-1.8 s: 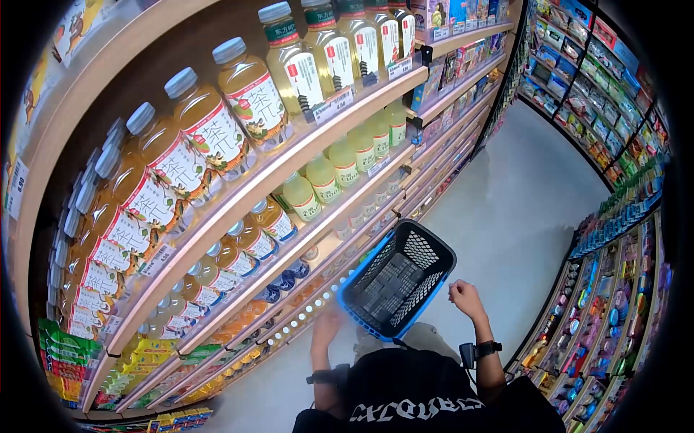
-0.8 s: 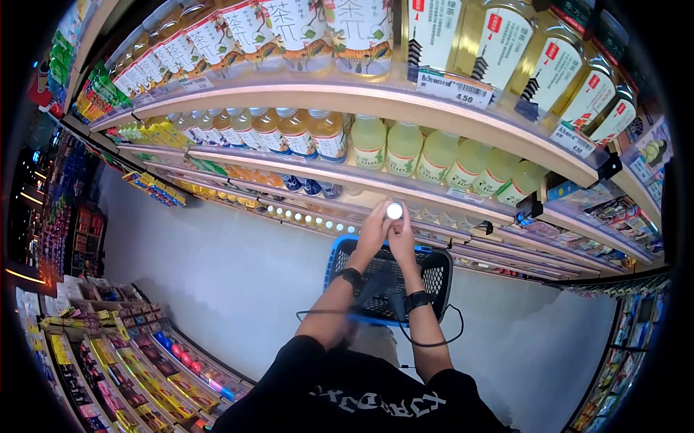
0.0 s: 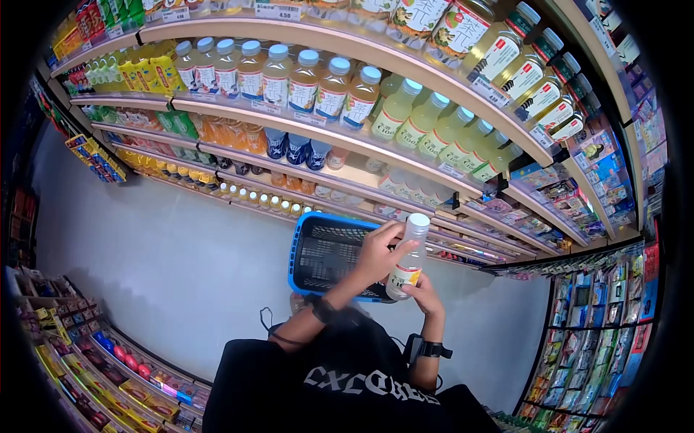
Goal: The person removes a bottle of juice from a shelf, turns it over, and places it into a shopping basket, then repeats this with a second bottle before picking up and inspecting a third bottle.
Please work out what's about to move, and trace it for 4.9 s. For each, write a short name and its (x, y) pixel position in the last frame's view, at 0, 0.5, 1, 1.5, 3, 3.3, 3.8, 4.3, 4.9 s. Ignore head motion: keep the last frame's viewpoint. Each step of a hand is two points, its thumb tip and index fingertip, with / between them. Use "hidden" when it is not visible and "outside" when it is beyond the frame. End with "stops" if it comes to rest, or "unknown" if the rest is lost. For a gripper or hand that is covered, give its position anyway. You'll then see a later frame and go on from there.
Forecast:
cloudy white C100 juice bottle: (408, 260) (544, 305) (497, 340) (502, 376) outside outside outside (420, 411) (467, 357)
left hand: (416, 243)/(408, 228) (489, 376)/(518, 241) (429, 382)/(434, 297) (451, 414)/(478, 349) outside outside outside (371, 418)/(380, 397) outside/(435, 370)
right hand: (399, 288)/(399, 266) (509, 354)/(488, 275) (474, 407)/(482, 339) (444, 415)/(461, 360) outside/(420, 393) outside/(420, 392) outside/(424, 383) outside/(448, 350) (484, 378)/(480, 315)

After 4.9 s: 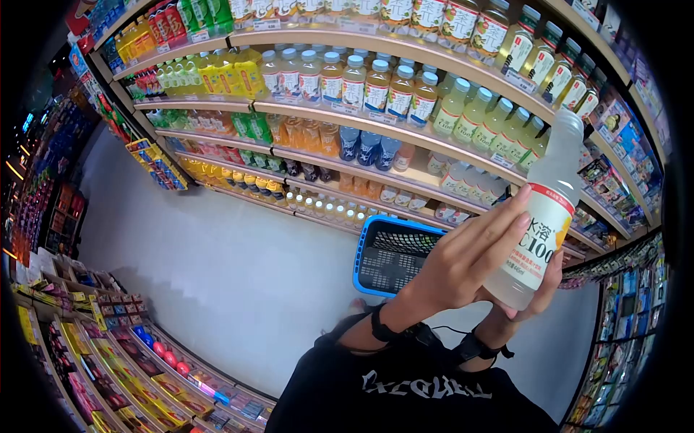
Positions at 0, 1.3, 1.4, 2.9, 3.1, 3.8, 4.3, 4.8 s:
cloudy white C100 juice bottle: (541, 216) (476, 231) (477, 236) (403, 281) (402, 270) (400, 278) (385, 268) (381, 256)
left hand: (518, 316)/(522, 216) (458, 189)/(498, 199) (471, 191)/(503, 205) (410, 256)/(407, 259) (408, 270)/(403, 264) (401, 277)/(396, 268) (386, 268)/(385, 267) (382, 258)/(383, 254)
right hand: (560, 278)/(543, 233) (501, 248)/(484, 212) (495, 254)/(488, 218) (418, 258)/(418, 261) (406, 250)/(408, 254) (395, 270)/(402, 269) (384, 267)/(390, 265) (381, 256)/(382, 253)

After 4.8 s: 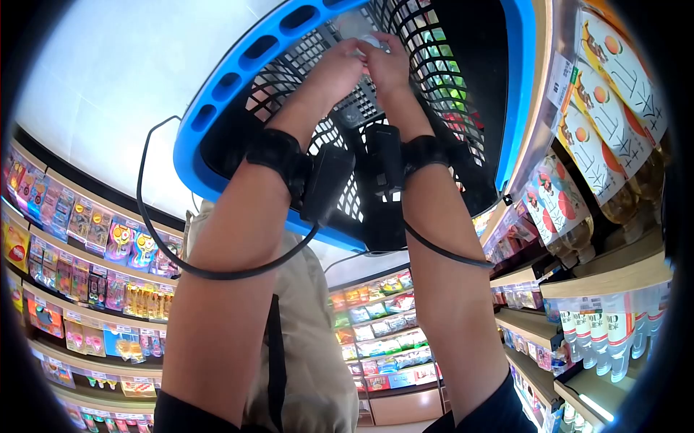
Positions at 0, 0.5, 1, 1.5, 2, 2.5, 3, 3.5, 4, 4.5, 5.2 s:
cloudy white C100 juice bottle: (358, 35) (369, 23) (369, 23) (369, 23) (369, 23) (369, 23) (369, 23) (369, 23) (369, 23) (369, 23) hidden
cloudy white C100 juice bottle: (619, 333) (619, 333) (619, 333) (619, 333) (618, 345) (608, 340) (599, 388) (526, 388) (387, 383) hidden hidden
left hand: (359, 65)/(369, 50) (344, 77)/(360, 61) (374, 97)/(378, 79) (524, 240)/(526, 209) (615, 348)/(628, 345) (610, 321)/(617, 313) (585, 367)/(593, 353) (511, 401)/(538, 392) (381, 418)/(396, 398) unknown
right hand: (359, 44)/(370, 36) (361, 43)/(363, 35) (462, 135)/(447, 114) (583, 328)/(588, 306) (599, 398)/(605, 385) (619, 357)/(624, 366) (606, 393)/(607, 391) (548, 429)/(565, 399) (404, 424)/(426, 383) unknown

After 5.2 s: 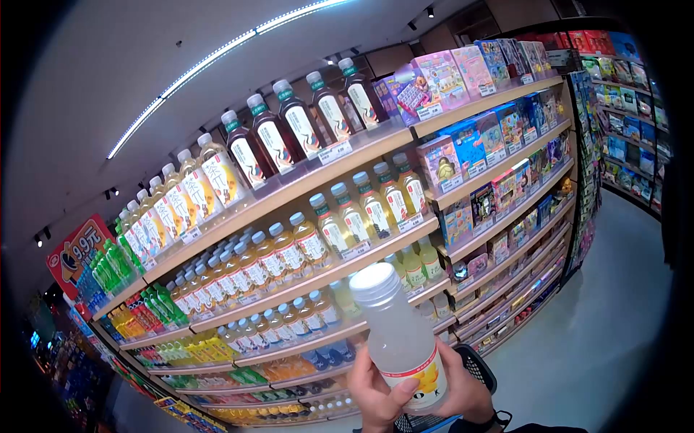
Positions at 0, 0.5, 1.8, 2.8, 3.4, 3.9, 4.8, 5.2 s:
cloudy white C100 juice bottle: (403, 344) (430, 294) (468, 281) (451, 271) (443, 295) (471, 280) (463, 308) (443, 314)
left hand: (414, 377)/(388, 335) (466, 311)/(419, 289) (510, 284)/(453, 279) (470, 301)/(445, 280) (472, 331)/(453, 318) (500, 315)/(480, 307) (512, 341)/(461, 340) (482, 354)/(449, 345)
right hand: (405, 418)/(417, 340) (463, 334)/(465, 300) (495, 321)/(495, 275) (469, 316)/(465, 259) (499, 300)/(483, 266) (519, 292)/(508, 249) (508, 349)/(489, 283) (489, 341)/(479, 306)

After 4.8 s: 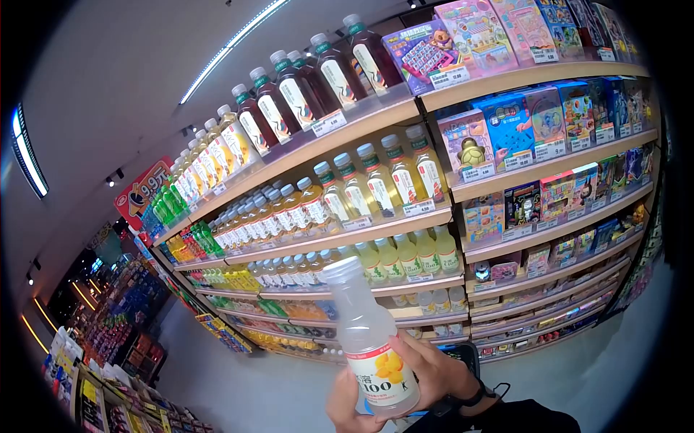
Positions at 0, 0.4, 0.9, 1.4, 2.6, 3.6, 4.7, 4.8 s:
cloudy white C100 juice bottle: (370, 342) (354, 335) (353, 335) (373, 327) (364, 331) (369, 294) (344, 302) (352, 297)
left hand: (398, 406)/(350, 369) (377, 392)/(341, 366) (370, 380)/(347, 362) (379, 378)/(362, 362) (378, 375)/(362, 359) (398, 352)/(363, 324) (374, 356)/(346, 340) (380, 353)/(350, 336)
right hand: (387, 410)/(389, 340) (376, 388)/(366, 354) (391, 372)/(376, 354) (409, 370)/(397, 343) (415, 367)/(399, 338) (413, 322)/(402, 291) (396, 325)/(383, 294) (405, 319)/(392, 291)

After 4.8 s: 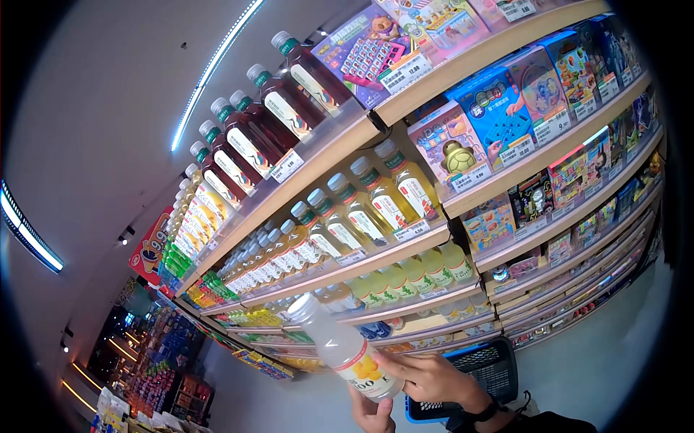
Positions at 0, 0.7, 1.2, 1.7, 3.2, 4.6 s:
cloudy white C100 juice bottle: (346, 351) (413, 337) (400, 338) (421, 328) (400, 332) (395, 354)
left hand: (387, 396)/(357, 380) (422, 395)/(396, 365) (417, 395)/(387, 369) (430, 387)/(402, 359) (96, 428)/(103, 427) unknown
right hand: (399, 372)/(376, 354) (414, 379)/(414, 333) (407, 374)/(403, 336) (427, 367)/(424, 324) (412, 379)/(410, 339) (399, 383)/(403, 354)

